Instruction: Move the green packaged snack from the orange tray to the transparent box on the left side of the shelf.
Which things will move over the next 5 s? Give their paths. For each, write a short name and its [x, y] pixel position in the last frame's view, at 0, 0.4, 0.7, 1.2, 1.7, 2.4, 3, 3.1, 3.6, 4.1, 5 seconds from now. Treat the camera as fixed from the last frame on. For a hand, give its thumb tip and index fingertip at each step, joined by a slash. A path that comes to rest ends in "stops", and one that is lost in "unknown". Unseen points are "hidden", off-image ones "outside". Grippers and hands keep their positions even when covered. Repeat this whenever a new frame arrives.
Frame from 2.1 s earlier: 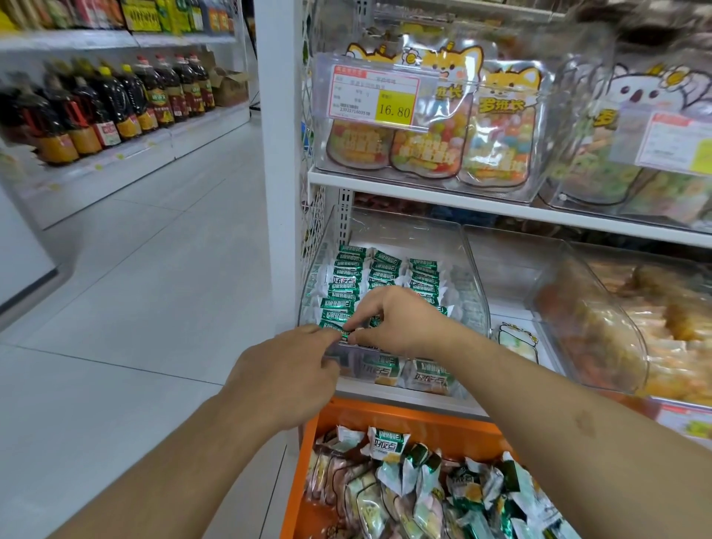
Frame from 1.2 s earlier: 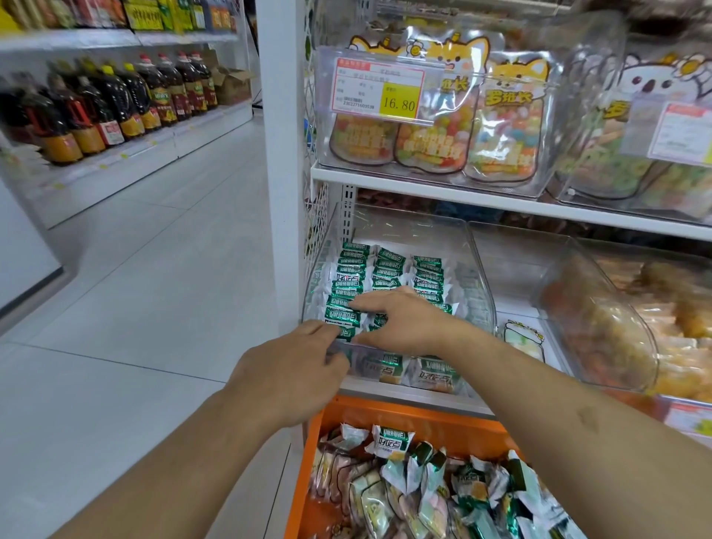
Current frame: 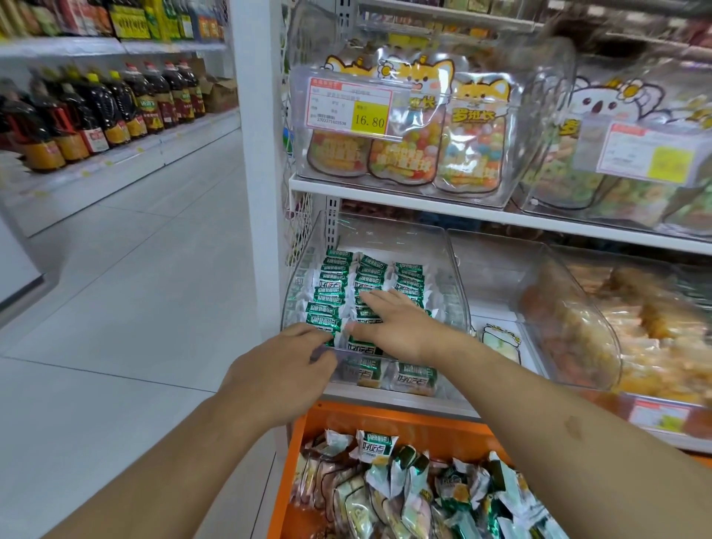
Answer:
left hand: [332, 341]/[335, 320] [337, 337]/[332, 314] [371, 307]/[373, 293] [370, 296]/[375, 276] [374, 290]/[386, 266] [386, 286]/[382, 257] [360, 275]/[377, 267] [364, 278]/[378, 267] [362, 278]/[364, 274] [375, 282]/[377, 278] [365, 282]/[385, 280]
right hand: [347, 321]/[362, 289] [411, 343]/[412, 304] [454, 323]/[454, 280] [457, 327]/[447, 287] [456, 329]/[446, 289] stops

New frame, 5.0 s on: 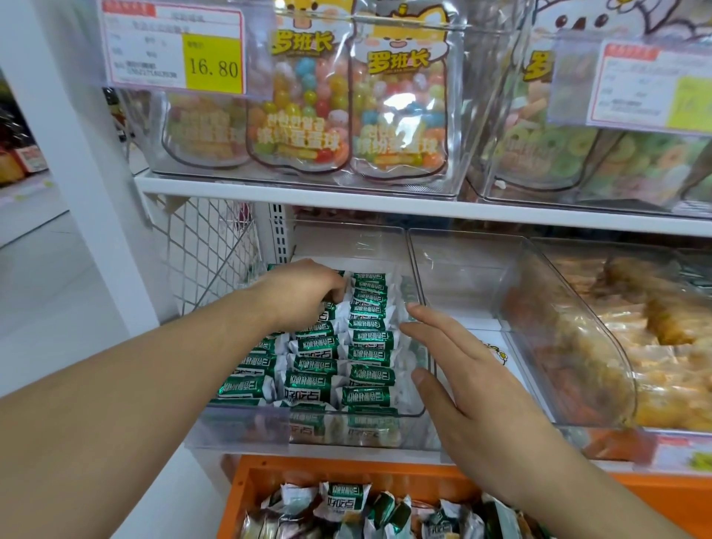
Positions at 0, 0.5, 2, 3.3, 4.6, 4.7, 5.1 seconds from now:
left hand: [312, 302]/[338, 297] [308, 330]/[332, 318] outside outside/[393, 538] outside outside outside
right hand: [416, 367]/[397, 317] [416, 367]/[396, 318] outside/[490, 528] outside/[510, 530] outside outside outside

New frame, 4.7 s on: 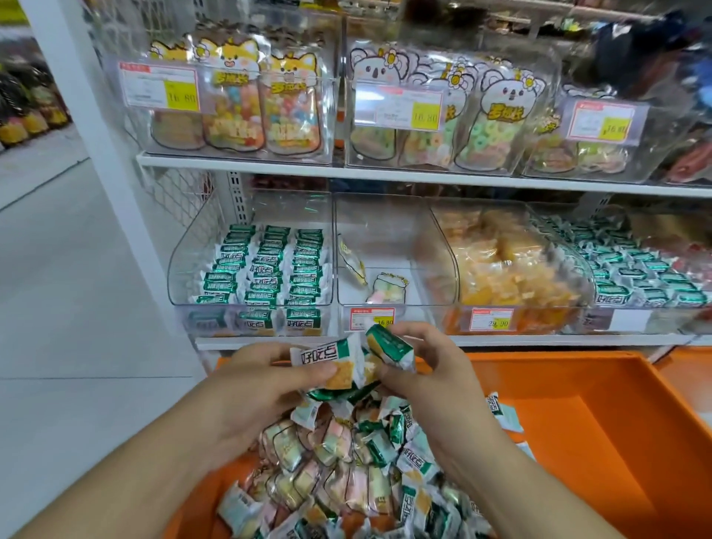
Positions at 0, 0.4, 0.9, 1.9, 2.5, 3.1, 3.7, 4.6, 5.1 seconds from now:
stack of green and white snack packets: [352, 360] [348, 362] [348, 349] [340, 378] [344, 388] [331, 372] [271, 251] [245, 223] [243, 223]
left hand: [335, 377]/[330, 362] [321, 361]/[307, 360] [318, 352]/[299, 332] [333, 350]/[342, 357] [341, 386]/[337, 373] [335, 389]/[321, 352] [216, 288]/[213, 253] [203, 313]/[219, 293] [205, 318]/[222, 302]
right hand: [373, 367]/[385, 334] [379, 363]/[395, 327] [395, 331]/[407, 323] [344, 370]/[333, 342] [365, 418]/[336, 358] [344, 398]/[340, 340] [241, 275]/[261, 233] [222, 231]/[237, 194] [224, 231]/[241, 201]

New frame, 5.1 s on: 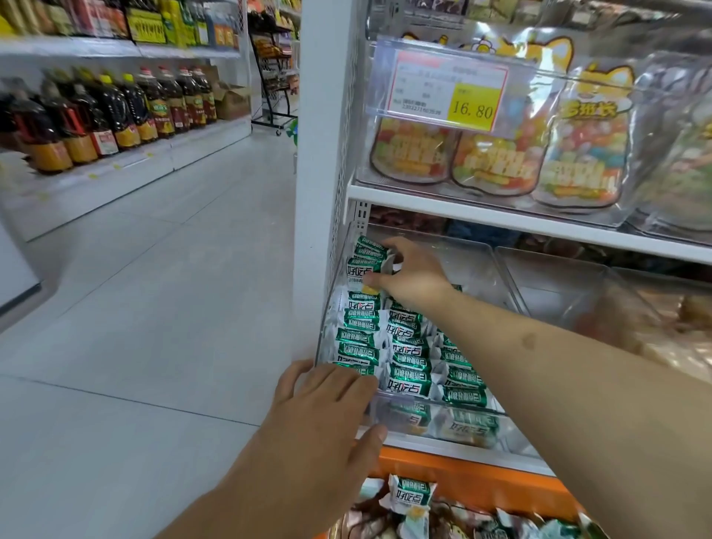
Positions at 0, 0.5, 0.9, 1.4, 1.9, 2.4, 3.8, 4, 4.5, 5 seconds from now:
left hand: [384, 422]/[386, 389] [399, 415]/[394, 361] [493, 513]/[468, 423] outside outside/[523, 510] outside/[542, 521] outside outside outside outside
right hand: [366, 278]/[385, 242] [378, 287]/[402, 245] [540, 463]/[529, 391] outside outside outside outside outside outside outside

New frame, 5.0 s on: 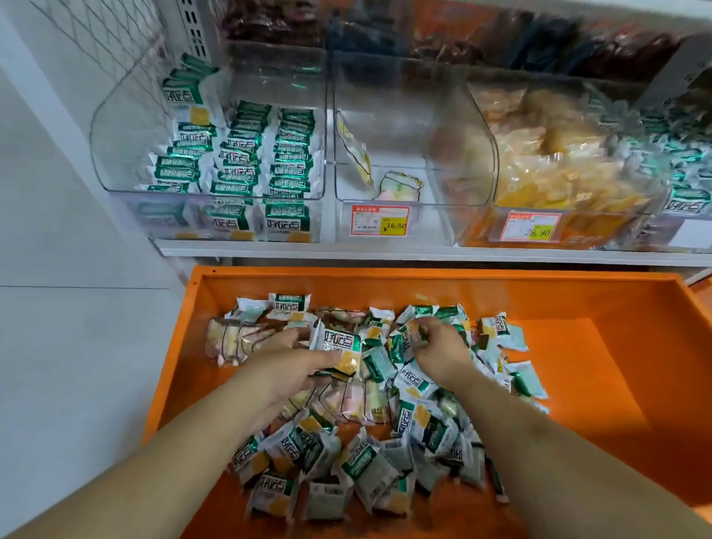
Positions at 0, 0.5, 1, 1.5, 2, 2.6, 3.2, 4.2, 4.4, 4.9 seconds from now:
stack of green and white snack packets: [335, 351] [334, 343] [275, 304] [328, 263] [303, 262] [225, 189] [175, 112] [174, 123] stops
left hand: [345, 352]/[308, 327] [342, 344]/[306, 323] [289, 314]/[288, 260] [314, 247]/[315, 238] [305, 253]/[301, 214] [191, 174]/[201, 149] [135, 172]/[137, 148] [144, 180]/[138, 141] [144, 176]/[136, 132] [263, 305]/[256, 284]
right hand: [416, 343]/[415, 327] [425, 344]/[429, 331] [401, 291]/[398, 240] [317, 254]/[382, 276] [319, 258]/[332, 229] [213, 220]/[235, 156] [156, 122]/[187, 75] [161, 130]/[201, 86] [164, 116]/[210, 79] [280, 307]/[294, 295]

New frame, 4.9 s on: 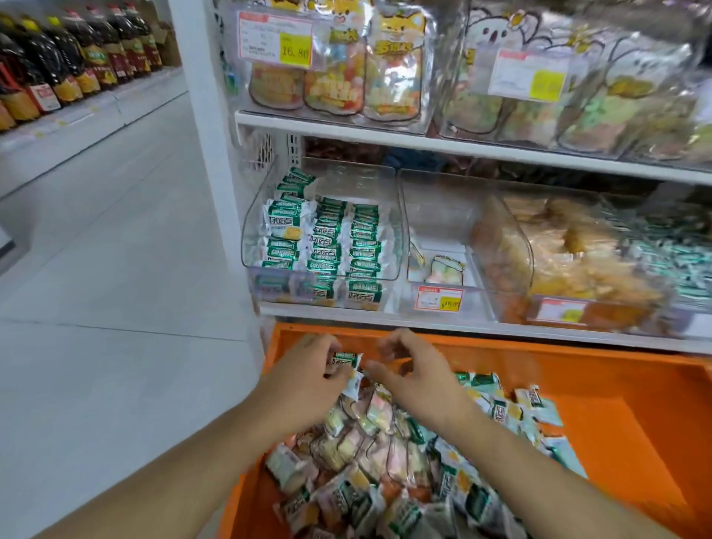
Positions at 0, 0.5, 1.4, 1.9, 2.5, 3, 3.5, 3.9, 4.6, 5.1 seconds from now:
small stack of green and white snack packets: [344, 363] [344, 363] [352, 376] [401, 338] [412, 341] [398, 332] [365, 282] [333, 200] [332, 194] [333, 192]
left hand: [353, 360]/[343, 343] [326, 391]/[310, 344] [331, 385]/[333, 372] [389, 342]/[374, 310] [405, 320]/[404, 303] [407, 343]/[397, 304] [367, 289]/[351, 247] [309, 270]/[306, 247] [305, 285]/[308, 254] [304, 285]/[308, 255]
right hand: [367, 363]/[378, 354] [347, 379]/[344, 350] [377, 377]/[382, 369] [433, 357]/[446, 345] [429, 338]/[432, 320] [413, 328]/[418, 293] [364, 292]/[370, 258] [328, 210]/[340, 195] [332, 202]/[340, 182] [332, 197]/[344, 173]

